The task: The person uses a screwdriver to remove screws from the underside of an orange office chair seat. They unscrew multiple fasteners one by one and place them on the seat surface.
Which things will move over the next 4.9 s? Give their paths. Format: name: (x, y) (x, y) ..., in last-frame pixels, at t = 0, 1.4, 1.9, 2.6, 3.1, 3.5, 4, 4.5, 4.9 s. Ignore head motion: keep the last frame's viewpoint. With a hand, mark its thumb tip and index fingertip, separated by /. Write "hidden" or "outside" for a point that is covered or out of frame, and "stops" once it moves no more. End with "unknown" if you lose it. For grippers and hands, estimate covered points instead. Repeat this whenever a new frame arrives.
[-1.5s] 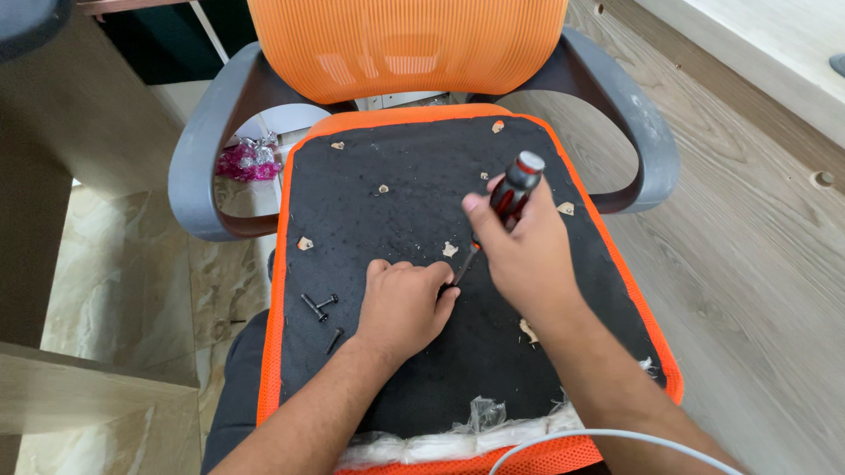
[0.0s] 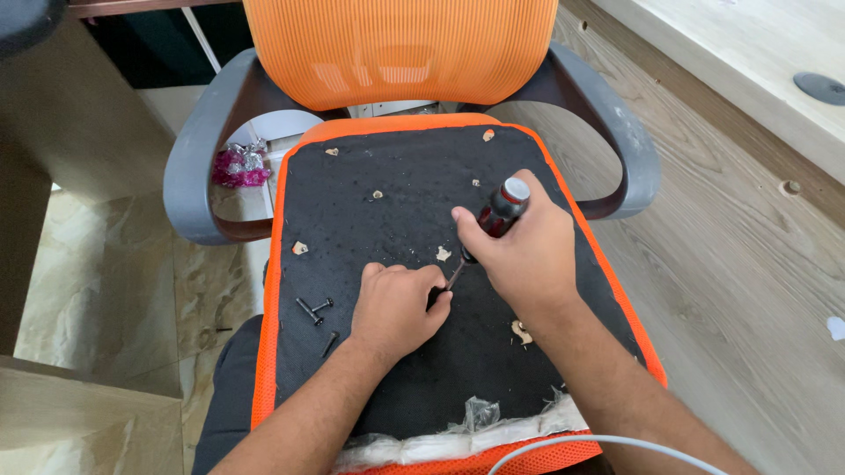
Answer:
red and black screwdriver: (488, 227) (495, 226) (492, 231) (483, 226) (502, 226) (503, 237) (502, 234) (513, 240) (508, 228)
right hand: (456, 218)/(496, 210) (490, 190)/(517, 175) (481, 206)/(509, 204) (482, 148)/(479, 170) (492, 166)/(498, 205) (490, 181)/(492, 221) (491, 179)/(491, 217) (507, 186)/(507, 223) (500, 175)/(501, 212)

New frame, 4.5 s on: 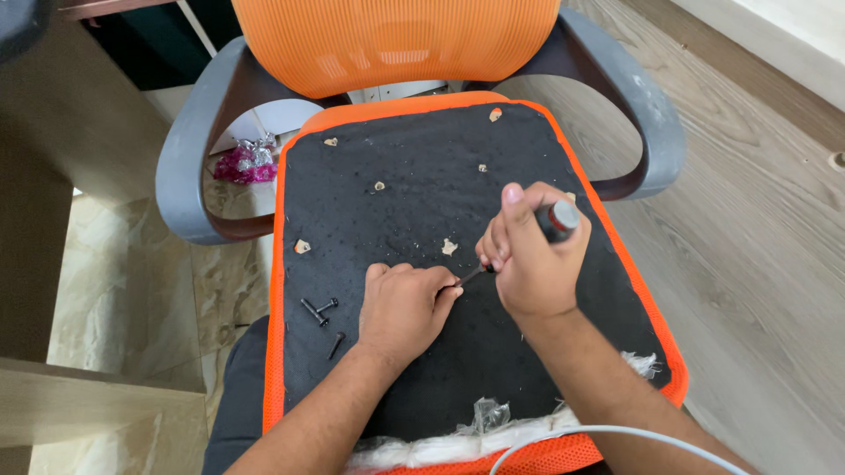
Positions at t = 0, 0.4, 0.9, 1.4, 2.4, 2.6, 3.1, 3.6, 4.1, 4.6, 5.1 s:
red and black screwdriver: (526, 243) (520, 230) (492, 228) (488, 221) (496, 221) (501, 210) (508, 223) (513, 229) (530, 249) (491, 300) (538, 207)
left hand: (459, 290)/(453, 292) (459, 295)/(452, 292) (460, 297)/(450, 291) (457, 301)/(447, 294) (456, 302)/(446, 297) (457, 300)/(446, 296) (462, 297)/(452, 297) (477, 344)/(454, 340) (475, 353)/(431, 326) (470, 395)/(431, 353) (457, 336)/(427, 310)
right hand: (517, 184)/(519, 224) (509, 171)/(512, 212) (484, 216)/(503, 179) (466, 231)/(486, 184) (470, 232)/(499, 213) (477, 224)/(499, 209) (479, 215)/(490, 220) (497, 212)/(501, 223) (486, 229)/(508, 244) (453, 309)/(486, 317) (506, 180)/(509, 209)

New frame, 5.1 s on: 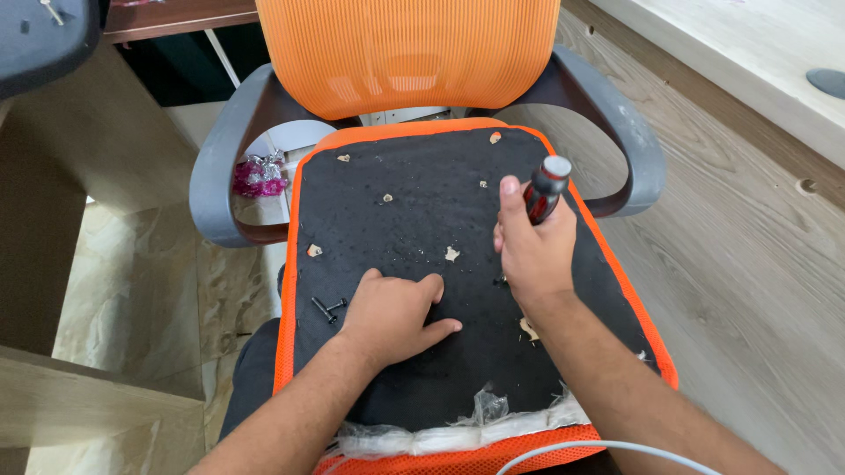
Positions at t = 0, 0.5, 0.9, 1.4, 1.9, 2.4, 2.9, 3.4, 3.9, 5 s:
red and black screwdriver: (533, 211) (509, 211) (488, 202) (472, 191) (483, 196) (475, 204) (461, 216) (450, 212) (473, 205) (477, 209)
left hand: (457, 331)/(429, 307) (458, 306)/(441, 284) (449, 280)/(426, 252) (443, 264)/(418, 253) (437, 249)/(425, 246) (433, 257)/(408, 252) (425, 260)/(413, 258) (426, 264)/(420, 256) (424, 266)/(413, 262) (420, 265)/(413, 263)
right hand: (505, 186)/(507, 213) (482, 186)/(483, 223) (460, 180)/(448, 208) (445, 170)/(440, 199) (458, 171)/(447, 202) (450, 182)/(439, 209) (430, 199)/(425, 225) (417, 198)/(418, 228) (442, 185)/(437, 220) (448, 186)/(439, 222)

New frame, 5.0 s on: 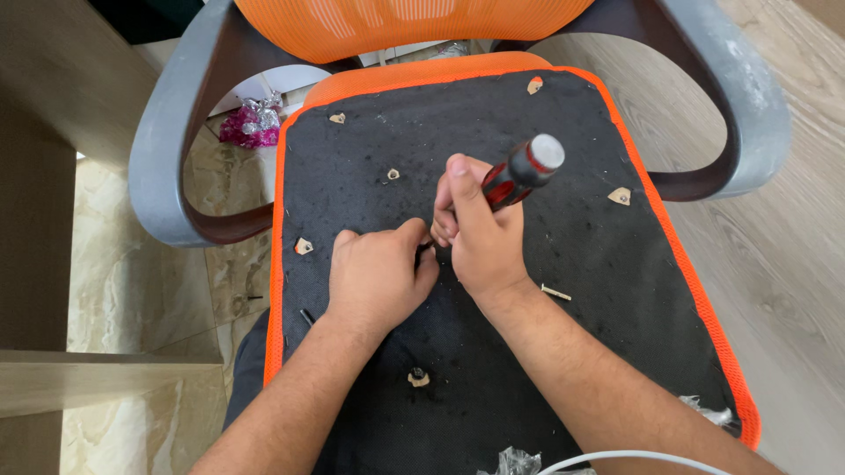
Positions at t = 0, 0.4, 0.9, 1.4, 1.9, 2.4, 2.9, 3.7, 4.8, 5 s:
red and black screwdriver: (499, 191) (472, 212) (500, 186) (497, 179) (534, 187) (535, 191) (550, 199) (508, 177) stops
left hand: (428, 254)/(418, 251) (431, 260)/(422, 253) (432, 258)/(419, 262) (433, 254)/(423, 253) (431, 232)/(423, 225) (432, 231)/(417, 235) (425, 232)/(417, 232) (426, 235)/(417, 238) (424, 241)/(419, 230) (427, 238)/(420, 225)
right hand: (459, 161)/(448, 209) (428, 189)/(431, 231) (460, 157)/(456, 205) (459, 151)/(455, 202) (507, 146)/(481, 189) (541, 149)/(495, 183) (555, 158)/(503, 197) (474, 143)/(460, 190) (464, 141)/(456, 191) (471, 138)/(455, 189)

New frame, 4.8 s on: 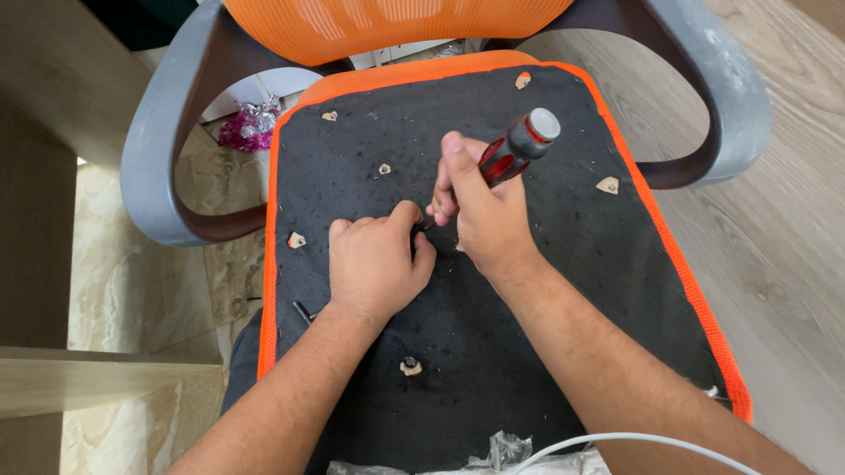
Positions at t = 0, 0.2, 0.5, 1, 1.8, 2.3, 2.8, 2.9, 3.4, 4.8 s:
red and black screwdriver: (495, 168) (499, 167) (513, 191) (497, 192) (558, 220) (601, 210) (629, 199) (630, 196) (626, 198) (521, 204)
orange chair seat with black underside: (466, 261) (466, 261) (466, 261) (466, 261) (466, 261) (466, 261) (468, 260) (470, 256) (457, 260) (462, 283)
left hand: (419, 238)/(415, 228) (422, 236)/(415, 222) (429, 240)/(415, 223) (444, 248)/(420, 239) (457, 261)/(420, 245) (356, 209)/(335, 204) (322, 220)/(278, 214) (315, 220)/(274, 224) (293, 229)/(291, 264) (472, 318)/(474, 293)
right hand: (456, 138)/(449, 188) (462, 135)/(448, 186) (476, 156)/(460, 201) (453, 170)/(449, 218) (538, 226)/(533, 192) (582, 218)/(583, 180) (607, 195)/(626, 157) (606, 194)/(628, 155) (596, 198)/(607, 171) (515, 209)/(504, 173)

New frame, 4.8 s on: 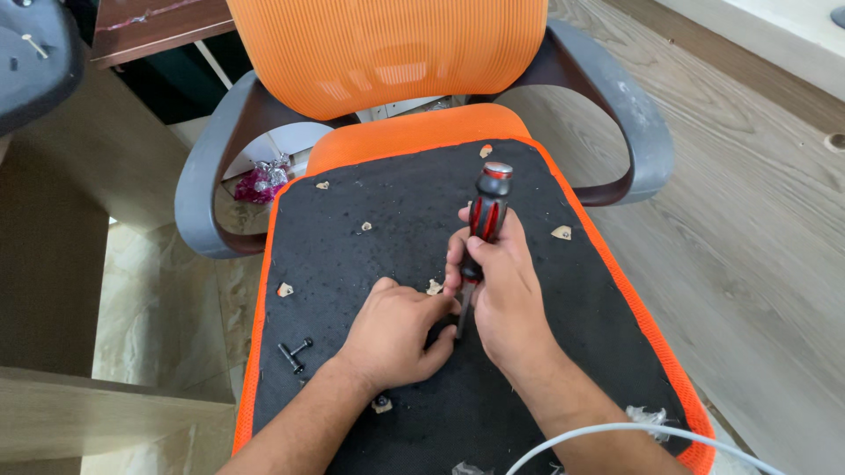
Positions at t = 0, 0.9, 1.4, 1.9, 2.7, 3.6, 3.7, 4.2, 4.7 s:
red and black screwdriver: (482, 237) (466, 242) (458, 266) (438, 249) (484, 278) (492, 270) (488, 274) (466, 258) (449, 284)
left hand: (451, 338)/(452, 316) (445, 332)/(438, 320) (441, 339)/(440, 327) (441, 333)/(429, 325) (449, 340)/(438, 326) (440, 353)/(437, 331) (443, 356)/(437, 333) (446, 355)/(438, 345) (442, 353)/(438, 348)
right hand: (476, 241)/(467, 213) (450, 271)/(451, 240) (438, 292)/(445, 268) (419, 247)/(418, 236) (441, 259)/(457, 296) (461, 247)/(459, 286) (456, 252)/(455, 290) (427, 242)/(437, 281) (409, 276)/(422, 301)

